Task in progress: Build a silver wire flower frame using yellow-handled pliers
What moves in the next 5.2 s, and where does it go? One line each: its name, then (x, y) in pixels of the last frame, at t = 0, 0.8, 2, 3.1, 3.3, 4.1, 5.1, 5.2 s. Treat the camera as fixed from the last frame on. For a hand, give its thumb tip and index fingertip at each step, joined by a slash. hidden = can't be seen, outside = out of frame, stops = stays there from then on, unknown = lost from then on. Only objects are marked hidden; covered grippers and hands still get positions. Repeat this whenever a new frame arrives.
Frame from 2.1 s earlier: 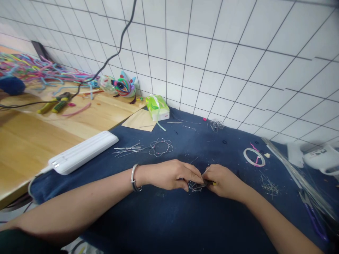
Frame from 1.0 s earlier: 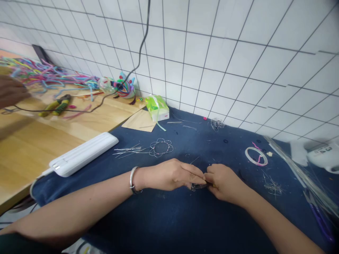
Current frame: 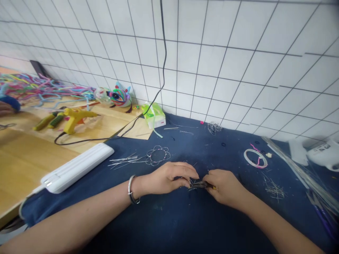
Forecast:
silver wire flower frame: (193, 185) (194, 180) (184, 170) (179, 164) stops
yellow-handled pliers: (204, 185) (208, 182) (221, 159) (226, 156) stops
left hand: (191, 185)/(200, 180) (192, 179)/(191, 178) (185, 161)/(187, 160) (177, 151)/(178, 152) (178, 151)/(179, 152) (175, 143)/(178, 146) (175, 148)/(179, 152) (174, 149)/(179, 153)
right hand: (207, 185)/(207, 187) (205, 188)/(208, 192) (215, 160)/(212, 158) (181, 163)/(183, 163) (187, 158)/(185, 161) (188, 155)/(186, 158) stops

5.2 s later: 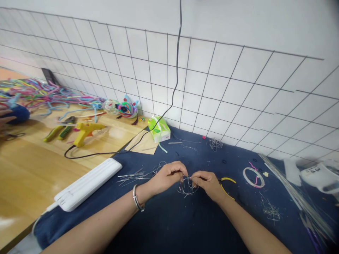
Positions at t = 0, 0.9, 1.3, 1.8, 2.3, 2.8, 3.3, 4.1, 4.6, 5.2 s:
yellow-handled pliers: (226, 181) (226, 181) (226, 181) (226, 181) (226, 181) (226, 181) (226, 181) (224, 186) (239, 183) (210, 188)
left hand: (183, 174)/(188, 178) (185, 181)/(189, 184) (186, 186)/(194, 187) (187, 189)/(192, 184) (188, 190)/(191, 189) (191, 191)/(190, 190) (190, 186)/(189, 188) (188, 184)/(187, 185) (188, 184)/(187, 185) (186, 181)/(185, 183)
right hand: (194, 179)/(192, 182) (196, 178)/(197, 179) (196, 181)/(199, 181) (197, 181)/(201, 182) (197, 182)/(201, 183) (195, 186)/(198, 186) (202, 183)/(202, 167) (225, 192)/(223, 182) (237, 184)/(234, 173) (211, 196)/(208, 183)

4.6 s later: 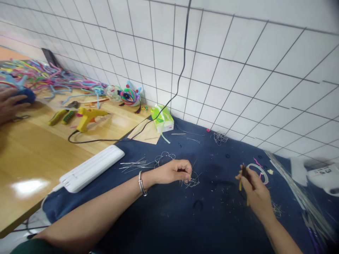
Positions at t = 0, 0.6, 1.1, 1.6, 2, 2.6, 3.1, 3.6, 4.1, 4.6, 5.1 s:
yellow-handled pliers: (244, 179) (212, 181) (206, 182) (206, 183) (205, 183) (207, 184) (208, 184) (210, 183) (213, 182) (215, 183) (215, 183)
right hand: (241, 180)/(239, 169) (214, 190)/(211, 178) (207, 191)/(204, 183) (205, 192)/(202, 185) (206, 193)/(203, 186) (207, 192)/(205, 185) (208, 191)/(206, 186) (210, 191)/(207, 184) (211, 190)/(209, 184) stops

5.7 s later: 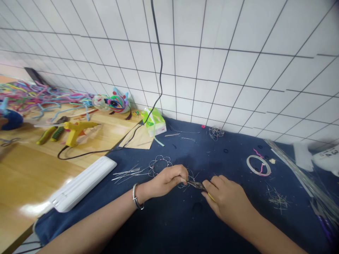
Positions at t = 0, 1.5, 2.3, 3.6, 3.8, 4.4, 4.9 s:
silver wire flower frame: (186, 179) (188, 179) (189, 180) (177, 186) (172, 185) (173, 186) (179, 187)
yellow-handled pliers: (203, 188) (205, 187) (204, 189) (217, 173) stops
left hand: (185, 179)/(185, 183) (183, 179)/(187, 183) (185, 181)/(187, 185) (179, 177)/(181, 179) (176, 176)/(179, 177) (177, 175)/(181, 175) (179, 182)/(181, 180)
right hand: (207, 191)/(206, 187) (209, 191)/(206, 183) (209, 193)/(205, 186) (187, 176)/(185, 179) (181, 176)/(180, 179) (184, 179)/(185, 181) (188, 175)/(188, 178)

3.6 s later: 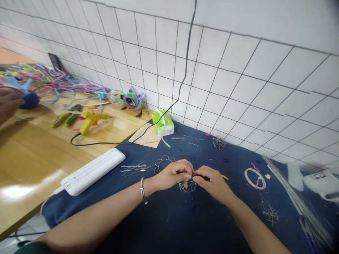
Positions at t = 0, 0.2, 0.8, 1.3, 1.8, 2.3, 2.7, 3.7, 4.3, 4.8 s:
silver wire flower frame: (187, 185) (184, 183) (183, 185) (188, 186) (190, 182) (188, 184) (192, 182) (192, 171) (191, 177) (191, 182)
left hand: (191, 176)/(191, 179) (189, 175)/(190, 177) (190, 175)/(191, 175) (190, 181)/(191, 180) (191, 181)/(189, 180) (191, 177)/(186, 172) (190, 178)/(190, 176) (188, 176)/(192, 177) (189, 176)/(192, 178) (190, 178)/(192, 180)

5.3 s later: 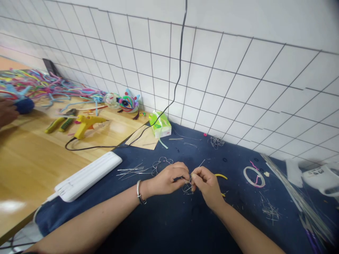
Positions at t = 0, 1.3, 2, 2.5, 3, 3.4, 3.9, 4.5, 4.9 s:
silver wire flower frame: (189, 186) (190, 181) (192, 183) stops
yellow-handled pliers: (221, 178) (210, 182) (217, 180) (215, 183) (208, 190) (207, 190) stops
right hand: (194, 175)/(194, 180) (204, 183)/(202, 175) (222, 188)/(220, 179) (215, 188)/(214, 180) (206, 198)/(207, 186) (207, 199)/(208, 186) (205, 199)/(206, 189) stops

